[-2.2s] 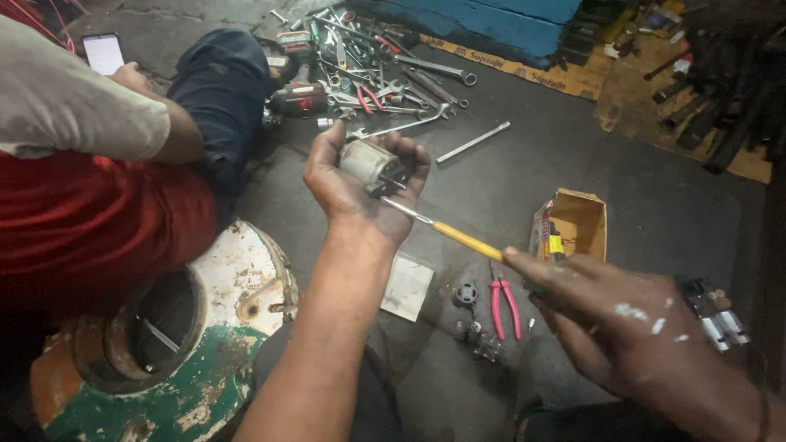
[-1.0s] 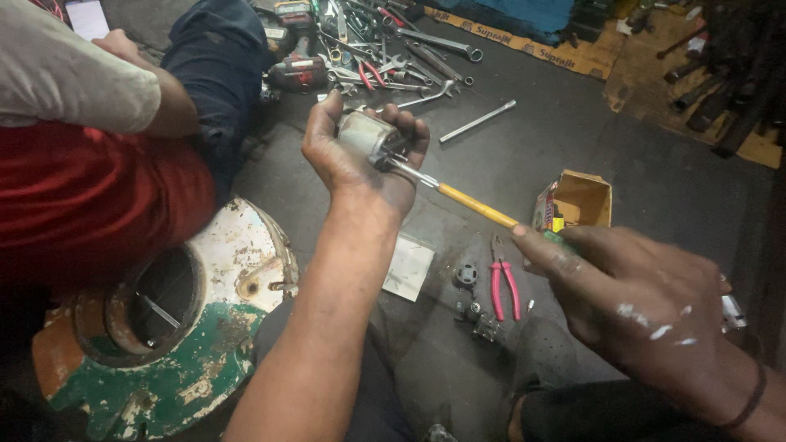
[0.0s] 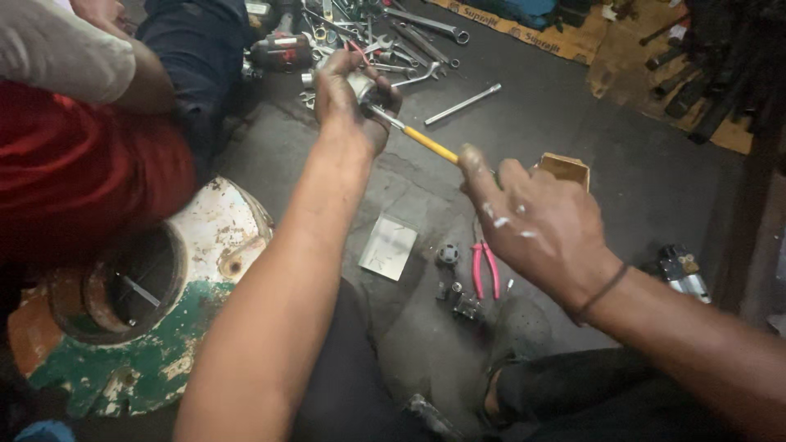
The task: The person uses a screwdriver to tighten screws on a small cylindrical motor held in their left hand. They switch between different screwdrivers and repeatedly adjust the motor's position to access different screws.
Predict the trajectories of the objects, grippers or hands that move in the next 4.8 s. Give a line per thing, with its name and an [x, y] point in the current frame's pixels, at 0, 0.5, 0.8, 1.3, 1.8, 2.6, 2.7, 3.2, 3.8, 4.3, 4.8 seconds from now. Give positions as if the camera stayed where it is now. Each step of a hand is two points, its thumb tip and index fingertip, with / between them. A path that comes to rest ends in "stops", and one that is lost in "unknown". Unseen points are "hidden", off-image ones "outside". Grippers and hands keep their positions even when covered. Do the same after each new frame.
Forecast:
small cylindrical silver motor: [361, 91] [377, 93] [370, 70] [343, 90] [347, 85] [344, 92] [345, 92] [349, 95] [343, 102] [344, 95] [332, 98]
yellow screwdriver with green handle: [442, 150] [451, 167] [444, 164] [430, 136] [432, 153] [441, 148] [443, 150] [439, 162] [451, 174] [445, 160] [476, 157]
left hand: [359, 51]/[358, 56] [376, 62]/[377, 66] [363, 32]/[362, 37] [335, 59]/[338, 66] [342, 48]/[344, 52] [331, 59]/[337, 67] [335, 57]/[341, 65] [338, 56]/[344, 63] [316, 67]/[331, 72] [325, 54]/[337, 64] [287, 41]/[336, 52]
right hand: [478, 192]/[473, 153] [463, 201]/[483, 197] [459, 188]/[468, 204] [492, 167]/[459, 130] [458, 175]/[456, 184] [495, 208]/[456, 170] [500, 207]/[459, 169] [485, 188]/[468, 176] [516, 187]/[475, 173] [494, 211]/[475, 178] [527, 208]/[511, 162]

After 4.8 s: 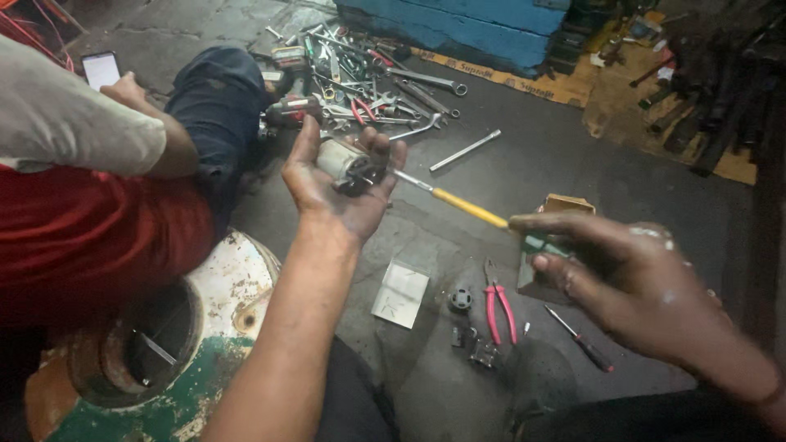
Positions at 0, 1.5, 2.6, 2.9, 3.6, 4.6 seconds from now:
small cylindrical silver motor: [346, 166] [364, 166] [357, 182] [351, 186] [357, 187] [372, 184]
yellow screwdriver with green handle: [484, 215] [462, 238] [513, 276] [513, 299] [499, 312] [499, 312]
screwdriver with red and black handle: [580, 339] [580, 339] hidden hidden [563, 334] [501, 231]
left hand: [305, 121]/[349, 127] [352, 128]/[356, 134] [335, 135]/[356, 142] [327, 140]/[352, 151] [330, 145]/[357, 135] [349, 140]/[367, 154]
right hand: [537, 266]/[517, 223] [533, 249]/[507, 251] [523, 299]/[517, 290] [529, 335]/[520, 319] [559, 348]/[565, 345] [517, 282]/[497, 234]

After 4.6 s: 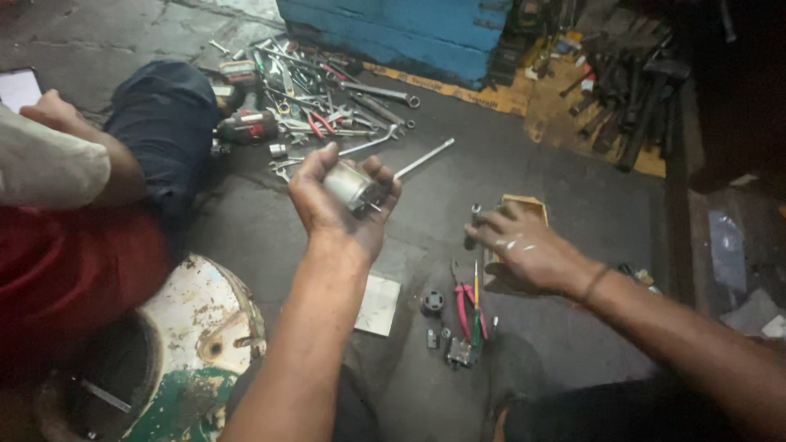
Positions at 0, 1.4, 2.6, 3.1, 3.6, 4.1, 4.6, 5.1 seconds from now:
small cylindrical silver motor: [352, 188] [351, 176] [361, 175] [364, 169] [372, 174] [376, 172] [364, 176] [362, 195]
screwdriver with red and black handle: [473, 227] [450, 242] [447, 241] [459, 239] [460, 233] [460, 223] [455, 245] [448, 265]
left hand: [328, 145]/[345, 159] [332, 140]/[348, 153] [343, 138]/[357, 152] [351, 126]/[351, 138] [357, 135]/[364, 144] [367, 138]/[364, 143] [351, 128]/[353, 140] [349, 159]/[349, 161]
right hand: [490, 274]/[468, 231] [467, 268]/[442, 231] [462, 260]/[433, 233] [460, 226]/[441, 240] [478, 240]/[454, 246] [481, 241]/[468, 226] [468, 235]/[442, 259] [452, 243]/[436, 278]

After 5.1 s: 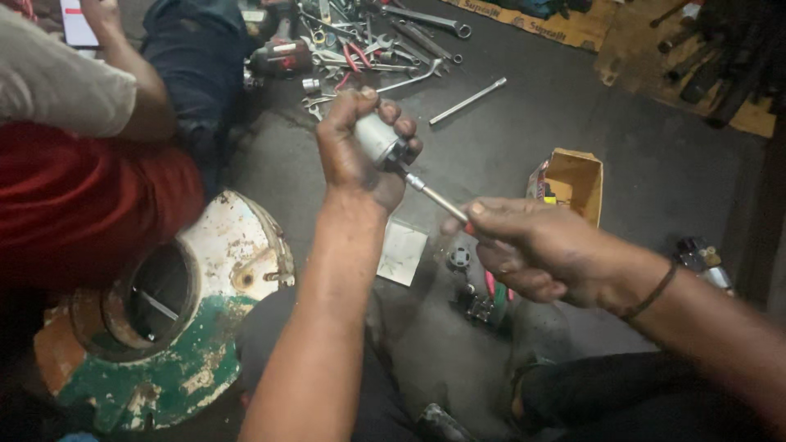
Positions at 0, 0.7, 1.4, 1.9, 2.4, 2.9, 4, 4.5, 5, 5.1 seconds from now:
small cylindrical silver motor: [381, 140] [367, 135] [380, 122] [390, 111] [381, 108] [382, 114] [381, 115] [374, 113] [349, 111] [347, 110]
screwdriver with red and black handle: [469, 226] [440, 204] [439, 184] [447, 167] [486, 182] [485, 203] [472, 202] [470, 193] [441, 175] [442, 174]
left hand: [367, 97]/[367, 99] [352, 89]/[356, 98] [362, 80]/[367, 84] [370, 67]/[379, 70] [355, 65]/[367, 76] [357, 74]/[374, 72] [356, 76]/[372, 74] [345, 76]/[360, 74] [314, 77]/[333, 74] [313, 76]/[332, 73]
right hand: [477, 202]/[454, 239] [443, 192]/[469, 242] [441, 173]/[473, 233] [446, 166]/[476, 201] [504, 194]/[474, 192] [498, 175]/[488, 233] [482, 175]/[474, 236] [478, 172]/[466, 229] [449, 173]/[457, 227] [440, 167]/[450, 222]

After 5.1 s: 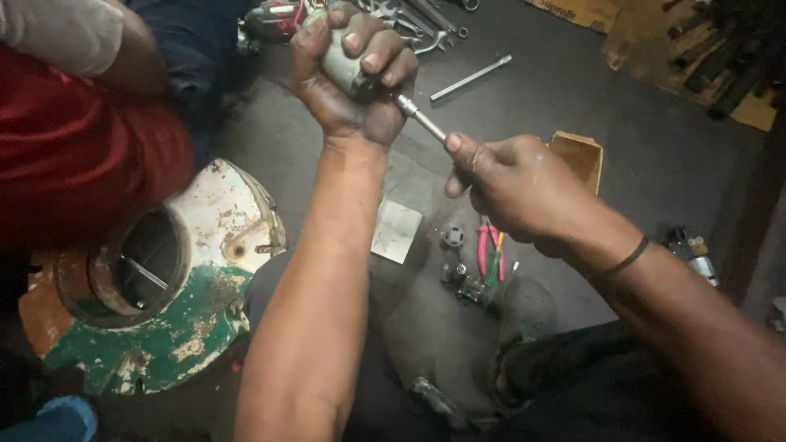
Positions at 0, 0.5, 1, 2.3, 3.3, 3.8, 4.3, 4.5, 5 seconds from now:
small cylindrical silver motor: [349, 68] [359, 69] [380, 61] [377, 92] [385, 77] [372, 85] [369, 74] [360, 70] [355, 61]
screwdriver with red and black handle: [447, 141] [449, 138] [483, 145] [453, 177] [518, 142] [495, 183] [488, 197] stops
left hand: [313, 26]/[334, 24] [326, 29]/[343, 29] [362, 11]/[373, 22] [360, 32]/[368, 41] [351, 25]/[386, 47] [330, 43]/[383, 64] [321, 31]/[369, 44] [308, 17]/[363, 30] [295, 2]/[352, 26]
right hand: [446, 133]/[452, 194] [449, 144]/[465, 189] [468, 156]/[494, 145] [452, 196]/[455, 172] [532, 181]/[513, 128] [523, 206]/[494, 174] [509, 219]/[488, 186] [505, 224]/[476, 179] [501, 223]/[480, 182]

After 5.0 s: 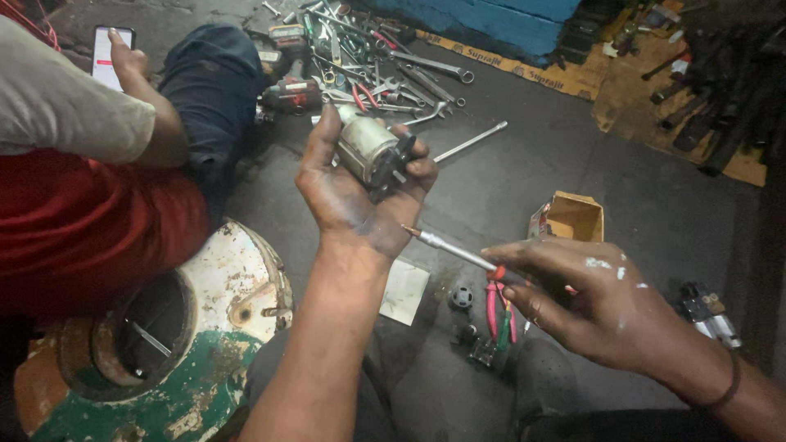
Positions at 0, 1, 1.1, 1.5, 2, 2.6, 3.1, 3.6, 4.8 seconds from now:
small cylindrical silver motor: [372, 152] [366, 154] [366, 154] [363, 152] [355, 153] [353, 154] [347, 155] [432, 188] [422, 175]
screwdriver with red and black handle: [496, 270] [494, 283] [496, 283] [503, 287] [496, 279] [492, 276] [521, 264] [531, 248] [537, 259]
left hand: [321, 107]/[370, 124] [312, 112]/[366, 125] [310, 111]/[363, 126] [310, 111]/[367, 127] [310, 119]/[366, 128] [305, 121]/[364, 130] [297, 119]/[359, 128] [468, 192]/[455, 167] [459, 180]/[448, 160]
right hand: [513, 297]/[490, 257] [496, 306]/[503, 274] [501, 306]/[504, 274] [498, 305]/[506, 281] [504, 305]/[502, 268] [497, 291]/[484, 269] [526, 278]/[517, 270] [530, 266]/[528, 253] [534, 278]/[533, 255]

